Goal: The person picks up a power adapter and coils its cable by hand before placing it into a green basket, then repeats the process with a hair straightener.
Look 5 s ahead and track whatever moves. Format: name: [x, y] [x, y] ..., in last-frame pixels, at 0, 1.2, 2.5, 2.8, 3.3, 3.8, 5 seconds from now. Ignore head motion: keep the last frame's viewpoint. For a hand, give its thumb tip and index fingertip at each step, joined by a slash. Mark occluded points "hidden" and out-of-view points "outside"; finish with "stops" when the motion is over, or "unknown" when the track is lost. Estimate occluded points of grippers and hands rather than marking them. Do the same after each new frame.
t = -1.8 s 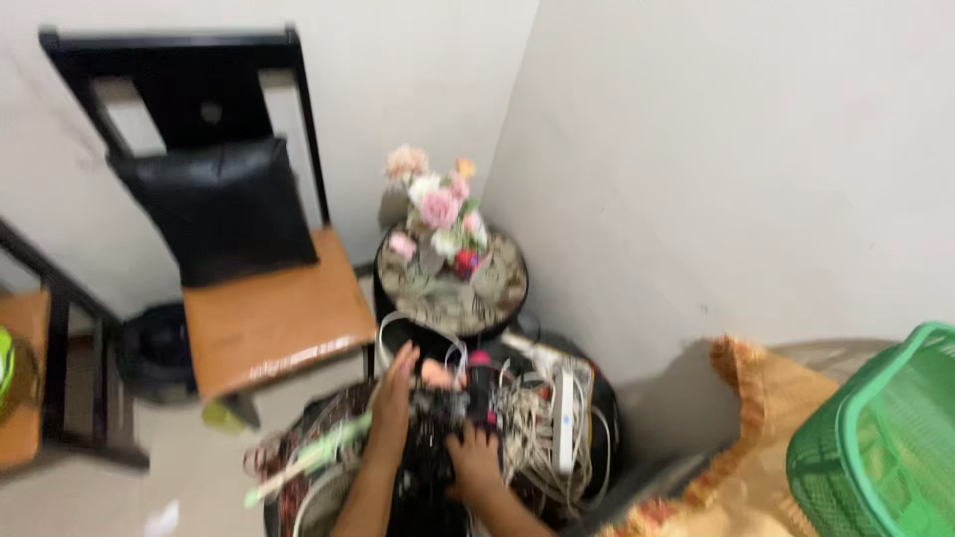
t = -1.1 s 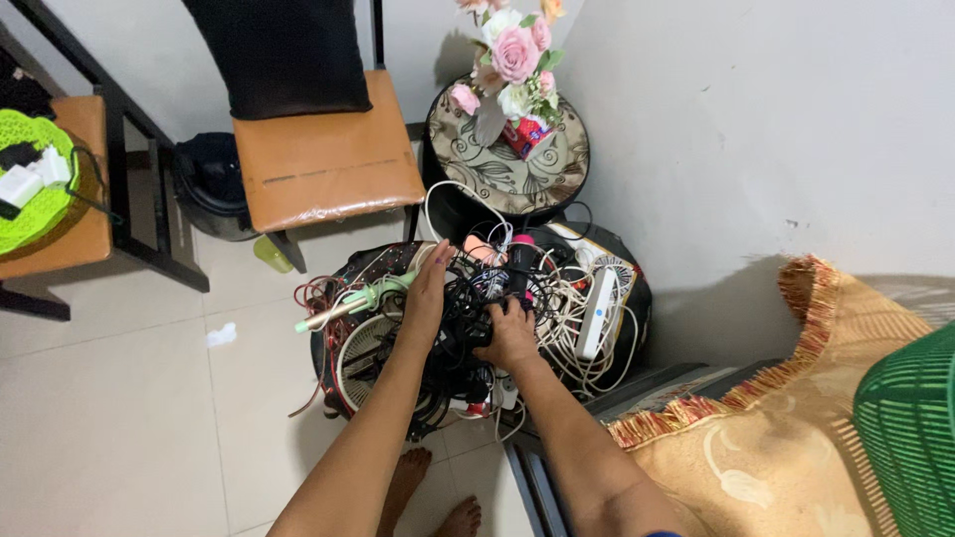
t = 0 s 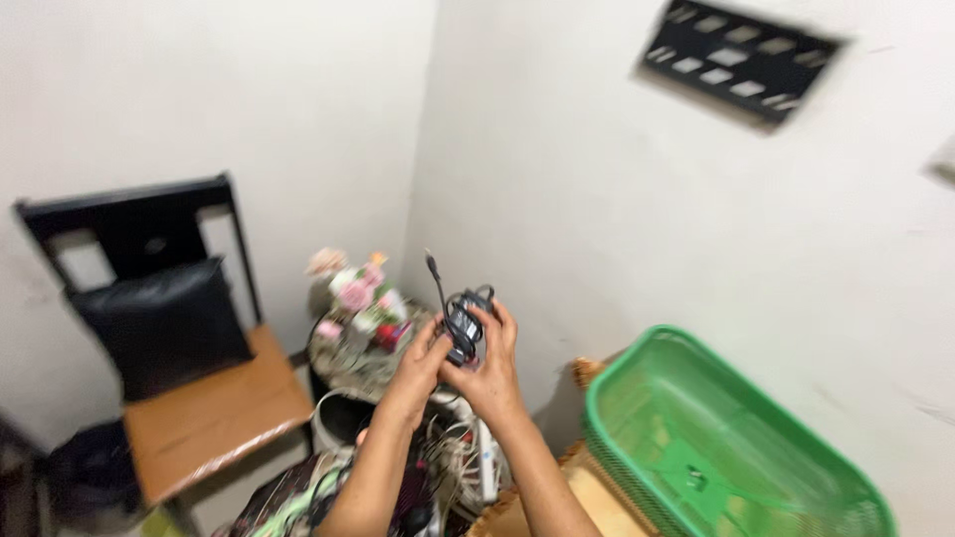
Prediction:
small black power adapter with yellow sticker: [464, 325] [796, 413] outside outside outside outside outside
left hand: [449, 334]/[452, 312] [787, 346]/[810, 358] outside outside/[929, 329] outside outside outside
right hand: [439, 357]/[473, 307] outside/[870, 340] outside outside outside outside outside

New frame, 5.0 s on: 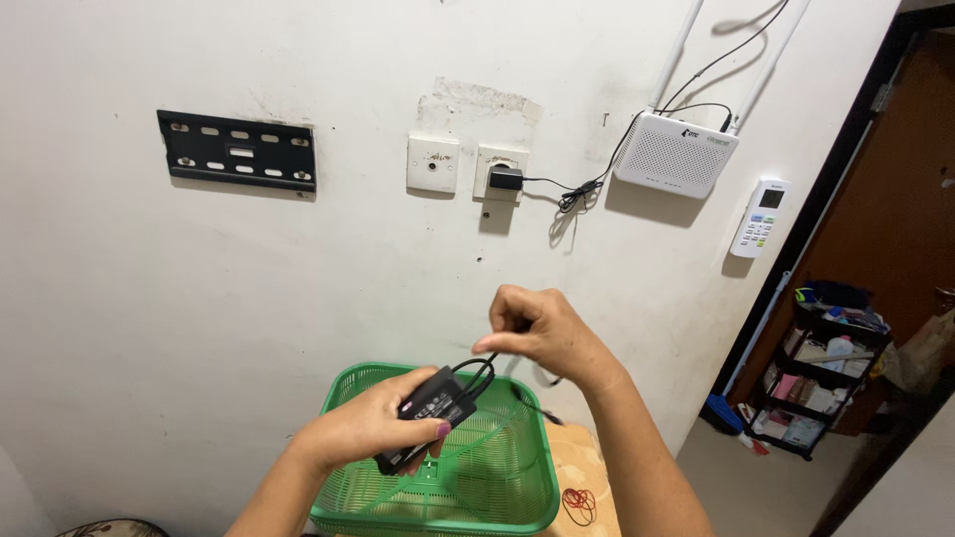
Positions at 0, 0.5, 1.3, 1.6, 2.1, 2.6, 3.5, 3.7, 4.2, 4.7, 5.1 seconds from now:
small black power adapter with yellow sticker: [427, 418] [410, 339] [424, 353] [443, 380] [437, 354] [414, 290] [426, 292] [429, 294] [424, 298] [428, 304] [431, 314]
left hand: [446, 429]/[457, 398] [423, 326]/[420, 305] [438, 341]/[422, 325] [466, 377]/[461, 360] [442, 326]/[447, 317] [414, 266]/[411, 268] [435, 273]/[423, 274] [433, 274]/[423, 276] [412, 276]/[413, 278] [419, 287]/[417, 287] [424, 299]/[419, 297]
right hand: [478, 347]/[509, 338] [438, 342]/[440, 361] [469, 333]/[490, 336] [475, 314]/[494, 319] [458, 313]/[444, 329] [445, 342]/[436, 327] [444, 313]/[445, 304] [444, 301]/[448, 302] [438, 302]/[442, 303] [435, 309]/[445, 311] [444, 317]/[451, 320]

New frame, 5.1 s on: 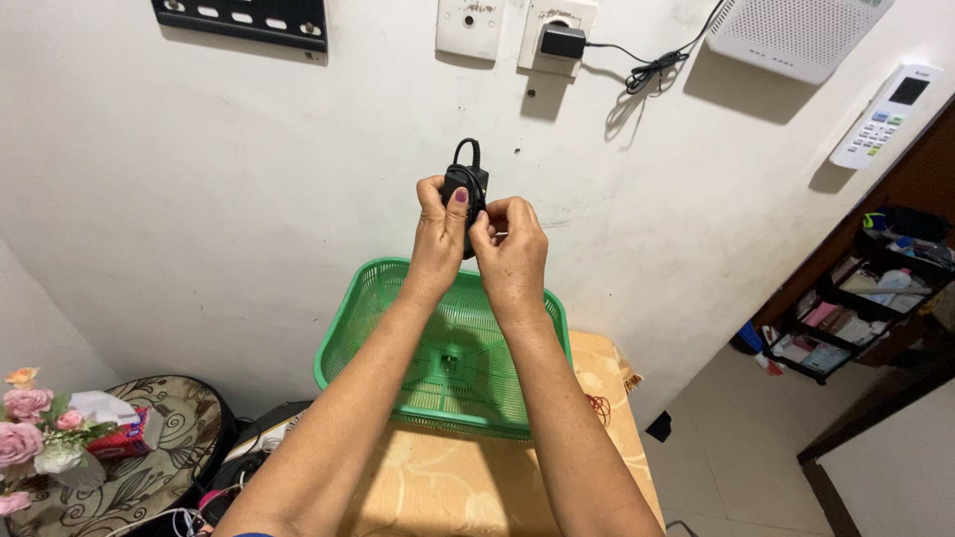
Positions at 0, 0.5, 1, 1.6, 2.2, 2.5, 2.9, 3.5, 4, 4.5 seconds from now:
small black power adapter with yellow sticker: [466, 209] [455, 223] [450, 220] [447, 201] [459, 212] [443, 235] [408, 301] [395, 317] stops
left hand: [459, 189]/[452, 187] [448, 200]/[445, 202] [449, 199]/[441, 200] [443, 183]/[432, 178] [438, 210]/[439, 183] [432, 233]/[429, 204] [356, 281]/[346, 260] [349, 311]/[351, 287] [353, 315]/[354, 291] [355, 315]/[359, 293]
right hand: [482, 213]/[490, 218] [470, 224]/[471, 217] [467, 219]/[463, 213] [461, 201]/[465, 200] [447, 220]/[473, 209] [445, 233]/[446, 229] [416, 292]/[413, 298] [400, 306]/[408, 310] [401, 306]/[411, 311] [402, 309]/[412, 321]

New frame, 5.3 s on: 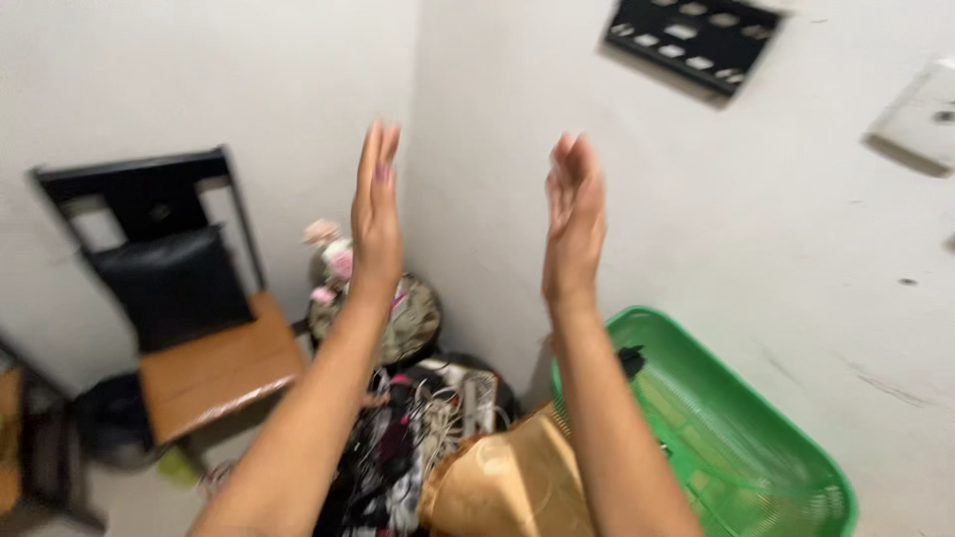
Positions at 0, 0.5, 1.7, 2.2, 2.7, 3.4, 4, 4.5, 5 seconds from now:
large black power adapter with white sticker: hidden hidden [302, 445] [316, 430] [308, 415] [286, 327] [335, 127] [464, 44] [494, 76]
left hand: [380, 169]/[371, 128] [233, 332]/[232, 303] [276, 496]/[255, 488] [268, 460]/[255, 452] [310, 414]/[292, 404] [256, 312]/[260, 300] [262, 61]/[302, 69] outside [491, 14]/[510, 37]
right hand: [595, 181]/[582, 140] [397, 299]/[395, 287] [300, 468]/[320, 453] [318, 451]/[331, 438] [321, 425]/[330, 415] [304, 395]/[336, 355] [407, 206]/[382, 225] outside [520, 202]/[501, 184]

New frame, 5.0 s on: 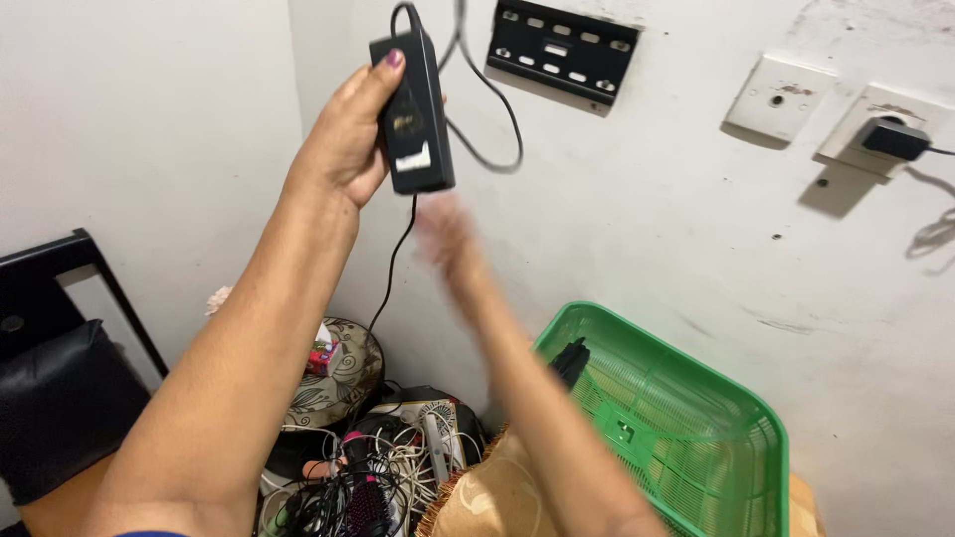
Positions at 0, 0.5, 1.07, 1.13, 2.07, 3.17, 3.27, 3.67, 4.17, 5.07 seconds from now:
large black power adapter with white sticker: [412, 113] [285, 159] [362, 164] [409, 140] outside [751, 302] [737, 282] [696, 243] [649, 240] [730, 341]
left hand: [398, 58]/[419, 74] [257, 106]/[289, 118] [337, 110]/[373, 110] [384, 84]/[421, 82] outside [799, 266]/[796, 259] [789, 246]/[784, 239] [712, 201]/[704, 195] [674, 216]/[659, 198] [778, 299]/[787, 297]
right hand: [457, 222]/[433, 207] [348, 305]/[340, 341] [545, 101]/[516, 137] [607, 63]/[579, 104] unknown

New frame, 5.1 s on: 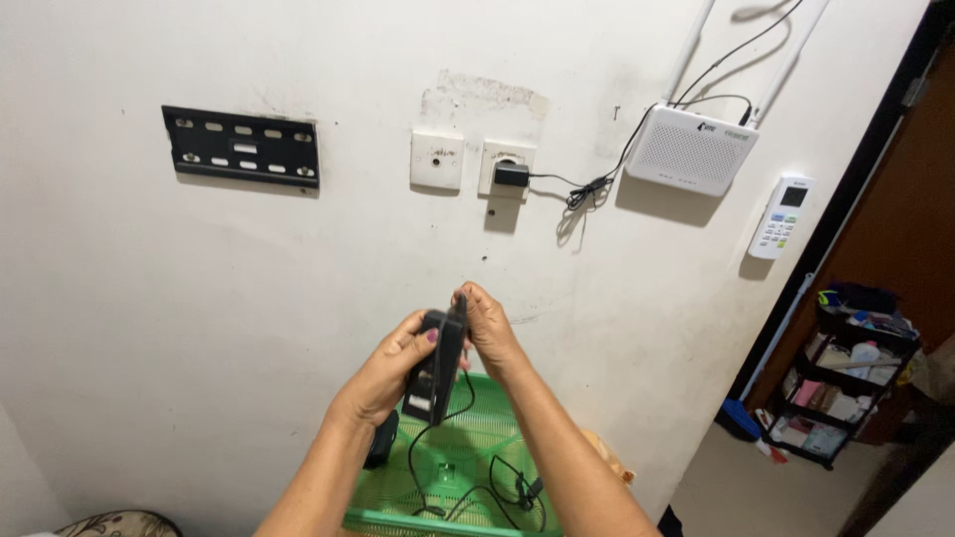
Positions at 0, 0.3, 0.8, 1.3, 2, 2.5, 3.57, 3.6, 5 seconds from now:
large black power adapter with white sticker: [433, 367] [427, 291] [383, 290] [440, 383] [419, 275] [384, 270] [445, 363] [445, 363] [453, 384]
left hand: [438, 329]/[452, 321] [421, 260]/[423, 250] [391, 265]/[381, 253] [455, 371]/[464, 348] [412, 246]/[413, 239] [377, 244]/[372, 236] [451, 342]/[458, 322] [450, 339]/[456, 318] [464, 366]/[474, 342]
right hand: [462, 293]/[455, 310] [454, 313]/[438, 333] [451, 367]/[445, 382] [465, 283]/[473, 302] [436, 339]/[429, 358] [419, 408]/[411, 399] [465, 283]/[470, 296] [464, 285]/[466, 298] [464, 304]/[490, 305]

